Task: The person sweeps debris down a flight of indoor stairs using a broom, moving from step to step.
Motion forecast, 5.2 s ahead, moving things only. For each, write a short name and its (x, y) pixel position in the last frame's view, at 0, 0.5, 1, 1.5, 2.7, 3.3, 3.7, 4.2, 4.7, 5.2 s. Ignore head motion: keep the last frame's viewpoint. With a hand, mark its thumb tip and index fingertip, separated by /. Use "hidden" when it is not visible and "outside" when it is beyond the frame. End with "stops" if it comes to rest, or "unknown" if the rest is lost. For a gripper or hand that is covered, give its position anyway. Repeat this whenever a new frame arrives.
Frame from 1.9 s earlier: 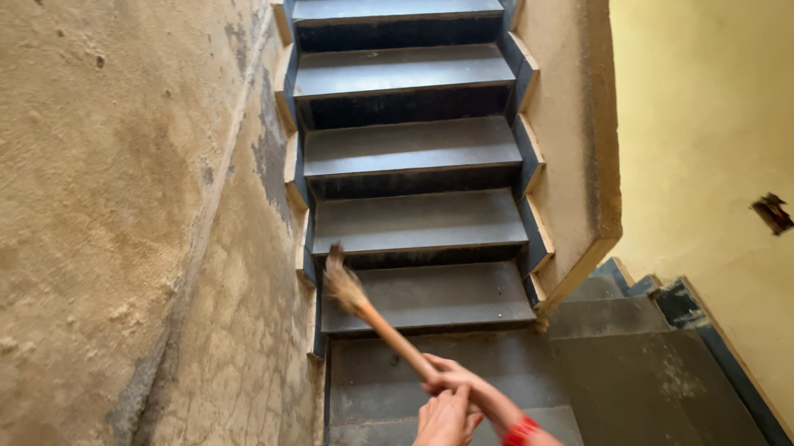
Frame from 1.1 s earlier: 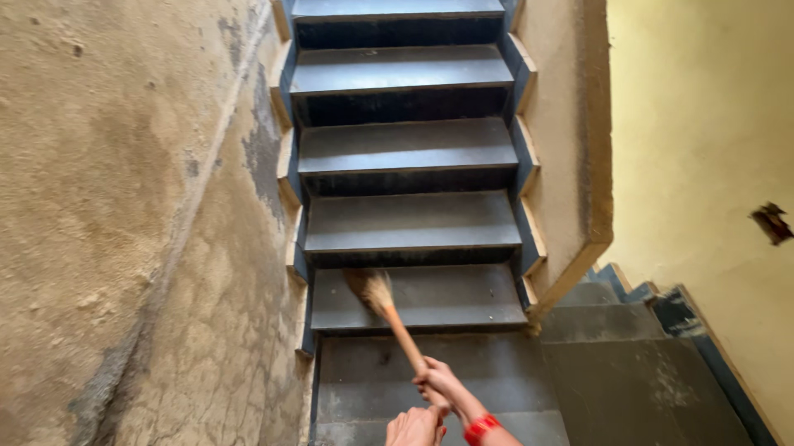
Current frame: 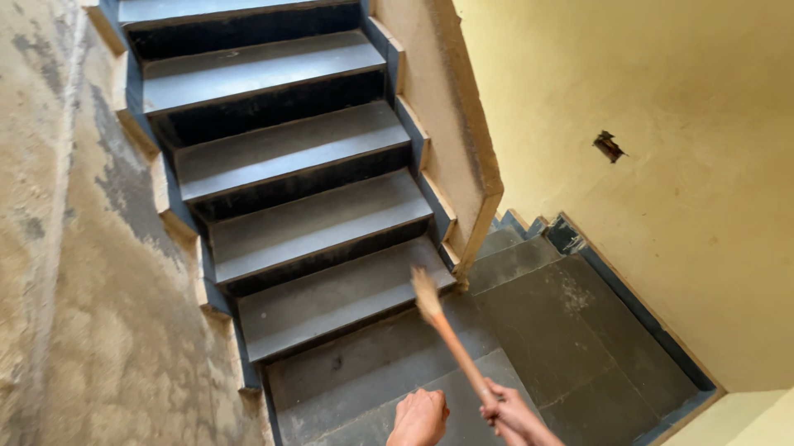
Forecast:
straw broom with orange handle: (448, 337) (403, 316) (417, 312) (435, 284) (421, 275) (417, 274) (425, 272) (425, 261) (417, 251) (424, 269)
left hand: (442, 413)/(440, 411) (434, 407)/(431, 406) (434, 396)/(433, 394) (426, 400)/(419, 398) (402, 393)/(401, 394) (398, 389)/(397, 386) (388, 376)/(387, 376) (393, 356)/(393, 354) (387, 321)/(383, 316) (378, 325)/(379, 315)
right hand: (483, 409)/(483, 372) (429, 367)/(426, 343) (459, 380)/(464, 350) (461, 328)/(461, 305) (417, 297)/(416, 296) (410, 290)/(408, 292) (416, 282)/(415, 284) (425, 279)/(423, 279) (418, 276)/(418, 274) (418, 305)/(421, 298)

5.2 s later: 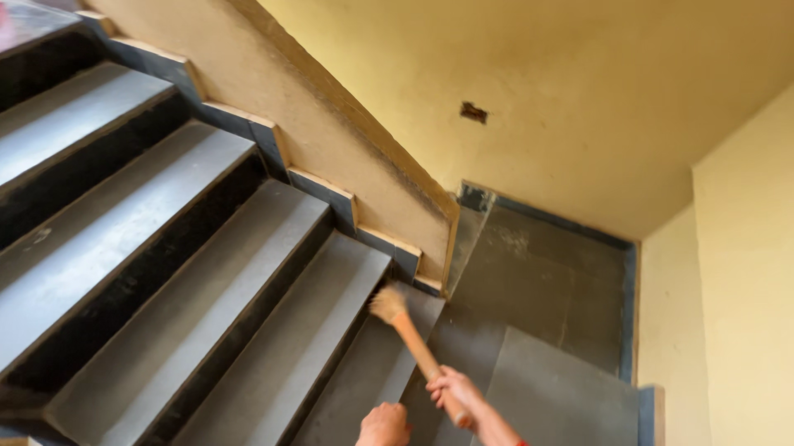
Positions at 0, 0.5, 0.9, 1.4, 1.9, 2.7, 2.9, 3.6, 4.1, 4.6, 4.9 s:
straw broom with orange handle: (412, 339) (418, 354) (453, 363) (514, 372) (463, 381) (475, 352) (452, 353) (486, 351) (556, 348) (584, 328) (586, 298)
left hand: (407, 434)/(398, 422) (414, 444)/(405, 434) (421, 433)/(409, 427) (420, 443)/(409, 433) (433, 443)/(421, 432) (425, 440)/(417, 430) (429, 440)/(421, 433) (446, 441)/(434, 433) (511, 399)/(499, 405) (579, 383)/(569, 356) (614, 327)/(602, 335)
right hand: (432, 382)/(428, 372) (439, 404)/(435, 388) (481, 440)/(484, 402) (530, 426)/(535, 398) outside/(503, 419) (505, 428)/(507, 394) (501, 443)/(498, 405) (520, 418)/(519, 388) (570, 396)/(562, 388) (623, 383)/(605, 369) (631, 358)/(615, 338)

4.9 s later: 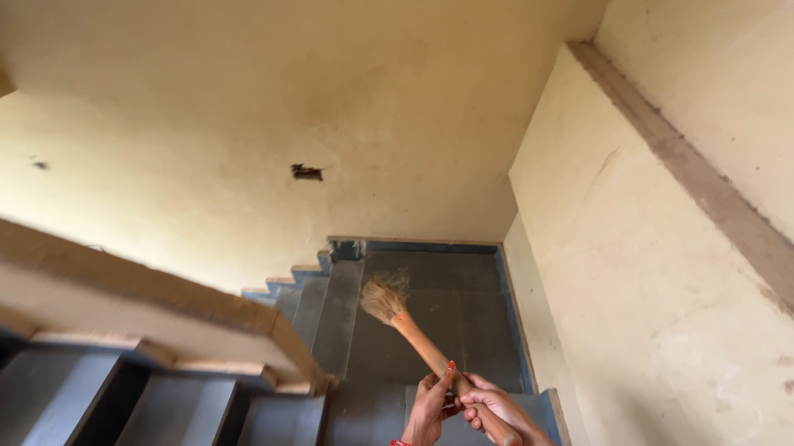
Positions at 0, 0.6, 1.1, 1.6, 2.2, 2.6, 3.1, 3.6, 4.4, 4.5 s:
straw broom with orange handle: (422, 344) (463, 274) (436, 243) (397, 222) (337, 190) (307, 218) (325, 258) (377, 299) (363, 319) (362, 317)
left hand: (450, 366)/(449, 373) (491, 312)/(485, 315) (451, 255)/(449, 263) (415, 231)/(412, 239) (350, 188)/(348, 196) (320, 205)/(319, 215) (320, 243)/(326, 249) (367, 270)/(369, 290) (387, 284)/(384, 296) (388, 284)/(386, 293)
right hand: (465, 395)/(456, 374) (490, 338)/(487, 327) (465, 268)/(463, 265) (427, 233)/(423, 236) (360, 192)/(360, 195) (325, 207)/(328, 210) (325, 239)/(328, 241) (371, 256)/(373, 269) (379, 275)/(359, 295) (379, 274)/(359, 293)

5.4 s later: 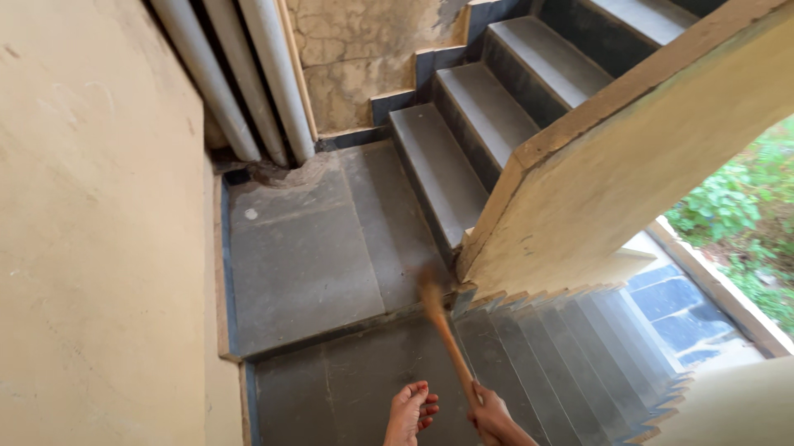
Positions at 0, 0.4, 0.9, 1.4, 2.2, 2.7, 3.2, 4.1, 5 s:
straw broom with orange handle: (448, 338) (474, 351) (473, 348) (472, 350) (457, 342) (479, 342) (464, 345) (474, 351) (484, 354)
left hand: (423, 385)/(428, 387) (439, 395)/(443, 393) (464, 409)/(466, 407) (471, 416)/(473, 416) (449, 422)/(452, 423) (447, 421)/(450, 420) (442, 423)/(444, 423) (436, 425)/(440, 424) (447, 428)/(451, 427)
right hand: (471, 414)/(473, 378) outside/(513, 408) (492, 435)/(500, 400) (495, 442)/(503, 404) (472, 418)/(480, 387) (482, 413)/(498, 389) (464, 406)/(481, 383) (482, 416)/(492, 390) outside/(510, 415)

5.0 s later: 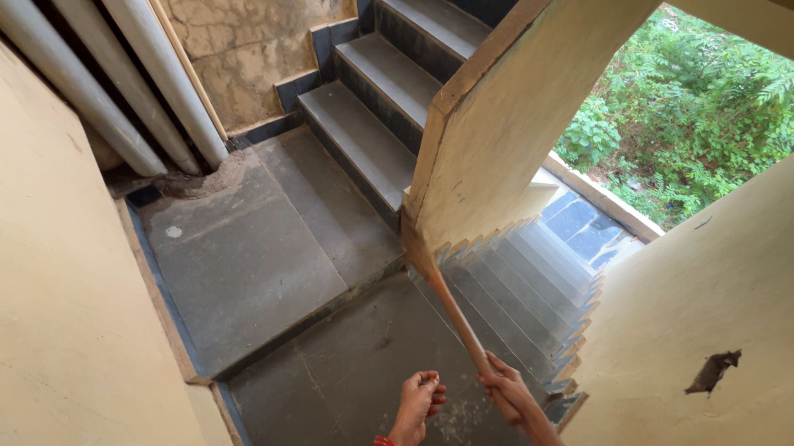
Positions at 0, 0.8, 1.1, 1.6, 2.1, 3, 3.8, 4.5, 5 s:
straw broom with orange handle: (449, 304) (447, 305) (458, 301) (431, 316) (427, 307) (451, 306) (455, 306) (382, 309) (365, 324)
left hand: (435, 377)/(438, 376) (429, 377)/(432, 378) (429, 377)/(432, 377) (426, 379)/(428, 380) (424, 380)/(427, 381) (428, 380)/(432, 381) (427, 383)/(431, 385) (405, 389)/(412, 384) (392, 396)/(398, 392)
right hand: (479, 378)/(484, 349) (469, 354)/(476, 332) (495, 383)/(498, 351) (459, 371)/(466, 344) (449, 355)/(453, 330) (486, 396)/(488, 361) (466, 351)/(469, 337) (421, 372)/(424, 343) (389, 363)/(387, 341)

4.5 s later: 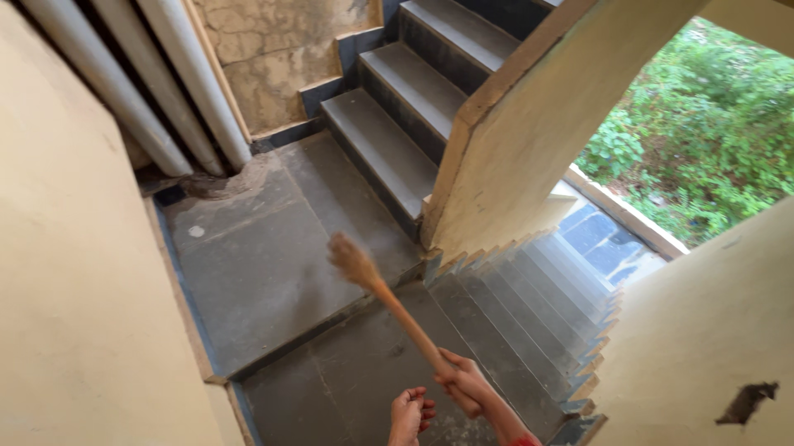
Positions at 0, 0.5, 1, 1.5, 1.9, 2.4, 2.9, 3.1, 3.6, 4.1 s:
straw broom with orange handle: (399, 312) (382, 327) (402, 331) (396, 315) (385, 307) (417, 282) (365, 298) (401, 275) (343, 291) (379, 268)
left hand: (419, 394)/(426, 389) (407, 400)/(412, 396) (396, 410)/(403, 406) (383, 416)/(389, 409) (381, 403)/(387, 397) (391, 391)/(394, 384) (382, 381)/(386, 375) (369, 367)/(374, 363) (352, 357)/(357, 353) (343, 350)/(348, 346)
right hand: (437, 378)/(440, 349) (405, 367)/(403, 344) (420, 385)/(425, 357) (429, 377)/(428, 344) (406, 341)/(404, 324) (442, 336)/(440, 308) (412, 343)/(404, 315) (428, 328)/(428, 301) (386, 329)/(381, 307) (388, 307)/(392, 293)

